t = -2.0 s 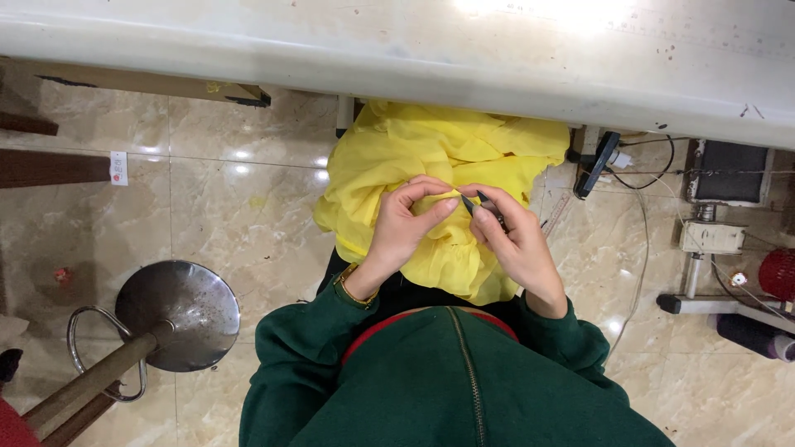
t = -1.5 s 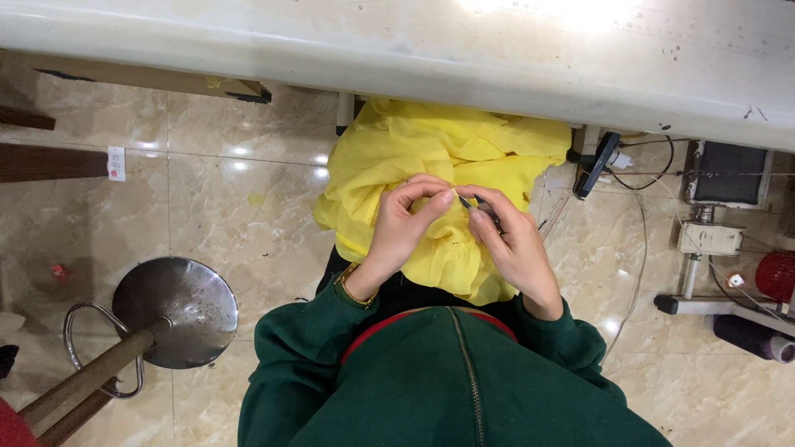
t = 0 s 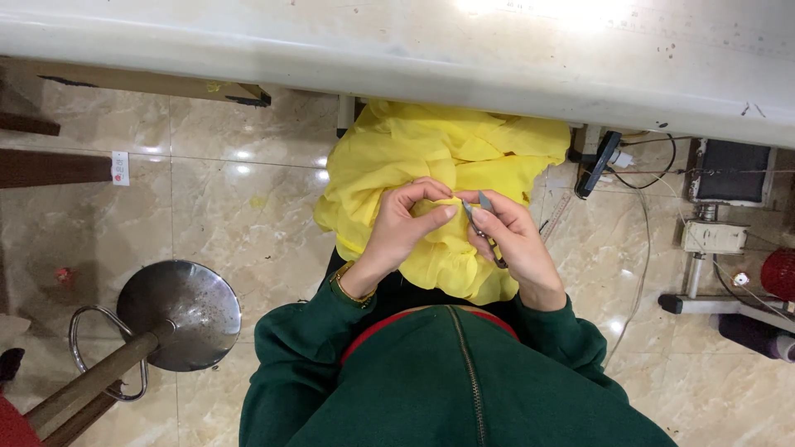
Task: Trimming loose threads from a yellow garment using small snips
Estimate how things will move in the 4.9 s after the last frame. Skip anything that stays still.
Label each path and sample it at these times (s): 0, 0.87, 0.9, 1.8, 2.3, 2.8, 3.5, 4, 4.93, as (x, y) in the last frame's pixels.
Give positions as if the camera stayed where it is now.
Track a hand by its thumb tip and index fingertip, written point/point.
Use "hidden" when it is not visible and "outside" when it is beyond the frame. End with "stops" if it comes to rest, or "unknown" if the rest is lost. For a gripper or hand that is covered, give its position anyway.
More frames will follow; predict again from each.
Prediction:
small metal thread snips: (484, 223) (505, 202) (505, 202) (555, 215) (558, 208) (512, 225) (518, 222) (497, 221) (497, 201)
left hand: (457, 212)/(453, 209) (461, 207)/(460, 201) (461, 207)/(460, 201) (468, 210)/(477, 207) (453, 217)/(447, 202) (440, 229)/(438, 228) (439, 221)/(439, 227) (445, 217)/(446, 222) (447, 212)/(442, 220)
right hand: (478, 211)/(460, 198) (464, 202)/(472, 197) (465, 201)/(473, 198) (547, 188)/(548, 187) (535, 197)/(537, 154) (468, 230)/(481, 219) (490, 208)/(491, 211) (457, 215)/(462, 212) (462, 200)/(454, 176)

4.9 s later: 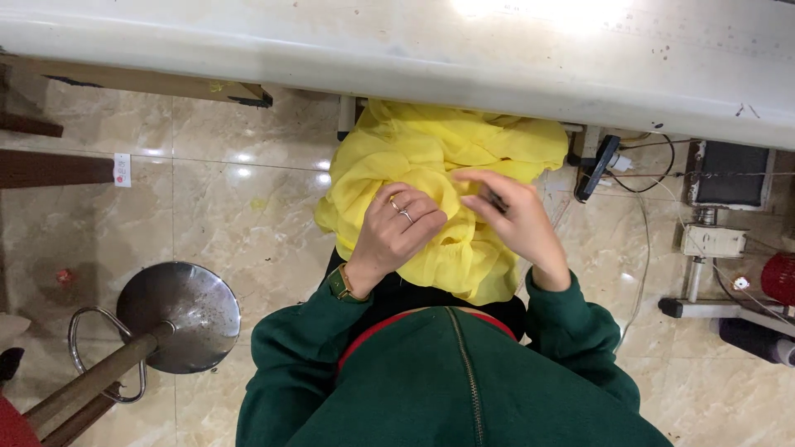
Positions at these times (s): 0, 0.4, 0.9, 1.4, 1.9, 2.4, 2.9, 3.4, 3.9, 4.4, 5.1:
small metal thread snips: (496, 201) (561, 204) (581, 225) (515, 216) (538, 224) (524, 215) (523, 217) (495, 214) (493, 199) (480, 193) (497, 187)
left hand: (446, 211)/(441, 219) (441, 211)/(436, 221) (499, 215)/(512, 207) (489, 201)/(495, 207) (503, 200)/(504, 213) (502, 201)/(513, 195) (495, 198)/(512, 192) (407, 178)/(406, 171) (481, 238)/(449, 183) (407, 191)/(419, 193) (407, 192)/(406, 191)
right hand: (461, 200)/(453, 176) (575, 162)/(553, 177) (565, 213)/(560, 221) (509, 221)/(505, 208) (506, 220)/(508, 226) (507, 216)/(511, 215) (489, 217)/(499, 214) (466, 222)/(458, 197) (453, 200)/(462, 193) (443, 197)/(444, 158) (472, 168)/(464, 183)

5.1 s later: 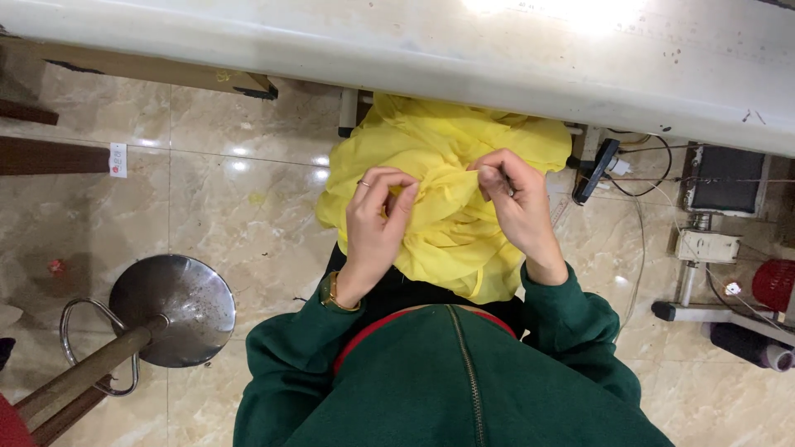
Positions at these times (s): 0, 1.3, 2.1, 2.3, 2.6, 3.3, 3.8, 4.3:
small metal thread snips: (506, 185) (488, 187) (491, 196) (491, 189) (488, 192) (481, 197) (487, 191) (491, 183)
left hand: (415, 188)/(414, 187) (437, 199)/(432, 183) (438, 195)/(438, 192) (437, 193)/(438, 191) (438, 195)/(441, 191) (440, 198)/(430, 172) (439, 202)/(442, 196) (443, 210)/(444, 203)
right hand: (481, 165)/(473, 181) (447, 184)/(450, 184) (454, 186)/(454, 186) (471, 191)/(478, 164) (495, 208)/(472, 192) (457, 199)/(449, 196) (464, 186)/(456, 198) (471, 178)/(460, 189)

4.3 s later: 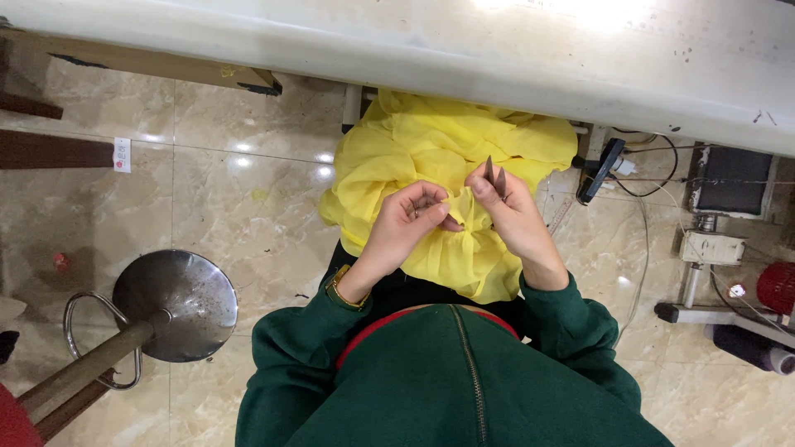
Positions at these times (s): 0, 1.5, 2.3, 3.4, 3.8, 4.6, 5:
small metal thread snips: (496, 183) (478, 207) (477, 207) (474, 203) (473, 203) (502, 216) (496, 204)
left hand: (446, 209)/(448, 202) (453, 205)/(454, 197) (455, 206)/(457, 198) (456, 206)/(457, 198) (455, 205)/(457, 200) (455, 207)/(455, 201) (454, 203)/(456, 184)
right hand: (475, 177)/(464, 188) (465, 215)/(472, 202) (465, 214)/(471, 199) (468, 209)/(475, 196) (469, 208)/(475, 196) (459, 224)/(485, 184) (465, 192)/(462, 198)

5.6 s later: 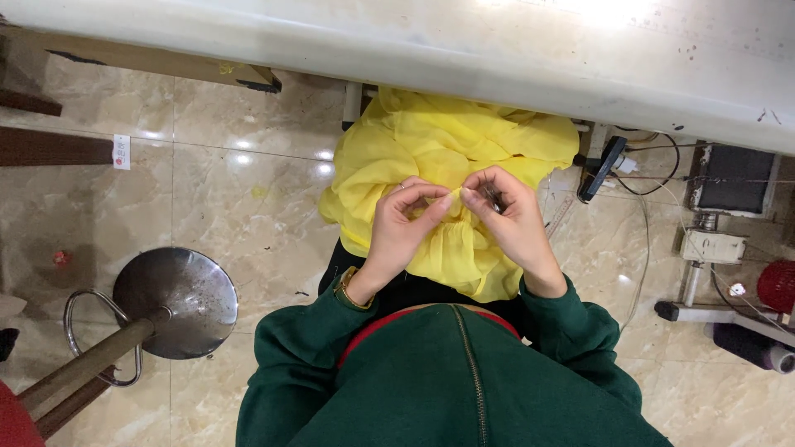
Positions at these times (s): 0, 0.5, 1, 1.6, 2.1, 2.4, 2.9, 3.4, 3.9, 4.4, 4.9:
small metal thread snips: (492, 199) (490, 217) (473, 223) (492, 209) (514, 206) (491, 212) (532, 176) (516, 211) (474, 195) (459, 197) (459, 211)
left hand: (452, 203)/(452, 195) (451, 202)/(451, 195) (452, 203)/(455, 199) (455, 202)/(457, 199) (448, 200)/(454, 197) (445, 195)/(453, 187) (439, 195)/(434, 191) (424, 191)/(431, 183) (351, 189)/(355, 211) (332, 179)/(341, 201) (395, 197)/(381, 182)
right hand: (460, 192)/(463, 190) (458, 201)/(461, 193) (465, 201)/(463, 199) (469, 194)/(469, 194) (491, 188)/(486, 187) (463, 200)/(456, 197) (498, 160)/(496, 164) (479, 203)/(482, 192) (449, 197)/(446, 165) (433, 208)/(435, 182) (438, 223)/(435, 199)

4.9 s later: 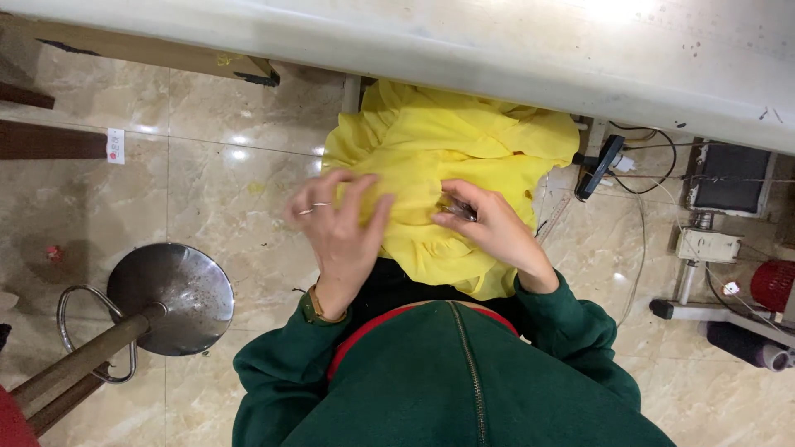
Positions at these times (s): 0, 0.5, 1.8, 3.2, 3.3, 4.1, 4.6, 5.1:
small metal thread snips: (460, 210) (469, 203) (478, 206) (479, 201) (478, 201) (474, 187) stops
left hand: (396, 195)/(382, 181) (413, 192)/(415, 190) (431, 189)/(429, 188) (426, 202)/(426, 200) (423, 203)/(423, 200) (434, 189)/(434, 178) (439, 197)/(436, 189) (441, 197)/(438, 188)
right hand: (438, 222)/(435, 198) (438, 209)/(444, 205) (443, 206)/(449, 188) (450, 200)/(449, 201) (449, 201)/(448, 195) (442, 187)/(441, 185) (448, 186)/(449, 183) (451, 185)/(451, 177)

